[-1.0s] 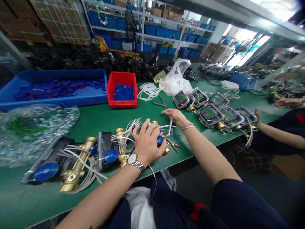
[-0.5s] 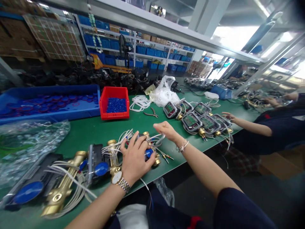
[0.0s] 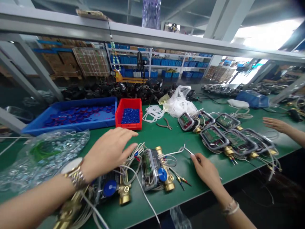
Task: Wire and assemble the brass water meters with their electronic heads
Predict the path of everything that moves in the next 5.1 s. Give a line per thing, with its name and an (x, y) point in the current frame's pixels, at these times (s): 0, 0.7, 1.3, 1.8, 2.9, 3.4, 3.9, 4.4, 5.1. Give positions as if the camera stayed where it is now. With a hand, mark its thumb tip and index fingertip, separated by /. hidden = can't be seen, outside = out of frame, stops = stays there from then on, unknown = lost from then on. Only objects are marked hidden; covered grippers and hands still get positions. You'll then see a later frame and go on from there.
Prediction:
metal hex key: (194, 156) (199, 162) (200, 163) (199, 163) (204, 163) (171, 169) (177, 170) (186, 166) (181, 165)
brass water meter with electronic head: (156, 170) (156, 170) (156, 170) (156, 170) (162, 168) stops
small blue plastic plug: hidden hidden (153, 127) (167, 170) hidden hidden hidden hidden hidden
right hand: (191, 155)/(194, 162) (193, 159)/(197, 165) (194, 160)/(198, 165) (194, 160)/(199, 165) (204, 175)/(201, 159) (186, 190)/(177, 171) (189, 188)/(179, 168) (188, 186)/(185, 167) (186, 182)/(182, 166)

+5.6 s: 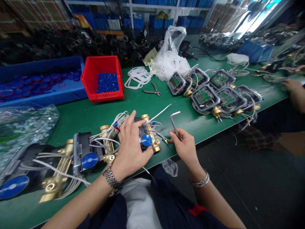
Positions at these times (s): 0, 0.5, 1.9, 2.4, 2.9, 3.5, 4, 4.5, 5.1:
metal hex key: (175, 127) (165, 138) (152, 126) (148, 126) (154, 128) (153, 126) (155, 125) (159, 127) (166, 129)
left hand: (149, 145)/(147, 123) (149, 145)/(147, 123) (148, 146)/(146, 123) (146, 147)/(142, 118) (148, 146)/(141, 122) (141, 149)/(149, 147) (144, 148)/(148, 145) (144, 147)/(148, 144) (147, 149)/(137, 139)
right hand: (170, 133)/(169, 134) (163, 140)/(162, 140) (144, 140)/(151, 138) (142, 142)/(150, 137) (144, 142)/(153, 136) (145, 140)/(152, 135) (158, 134)/(150, 130) (168, 146)/(158, 131) (166, 147)/(157, 133)

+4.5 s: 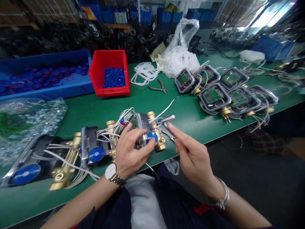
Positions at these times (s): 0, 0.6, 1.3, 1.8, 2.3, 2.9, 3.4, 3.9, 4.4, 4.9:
metal hex key: (167, 125) (174, 127) (149, 94) hidden hidden hidden hidden hidden hidden hidden
brass water meter with electronic head: (149, 132) (148, 132) (132, 146) stops
brass water meter with electronic head and coiled cable: (47, 163) (47, 163) (47, 163) (43, 172) (40, 175) (34, 179) (34, 179) (34, 179) (34, 179) (34, 175)
small seal with thin wire: hidden hidden hidden hidden (31, 122) outside outside outside outside outside
left hand: (150, 145)/(155, 142) (153, 146)/(144, 136) (67, 197)/(46, 208) (29, 191)/outside (20, 185)/outside outside outside outside outside outside
right hand: (175, 145)/(166, 129) (173, 146)/(165, 132) (159, 99)/(156, 97) (100, 103)/(102, 107) (33, 127)/(35, 122) outside outside outside outside outside

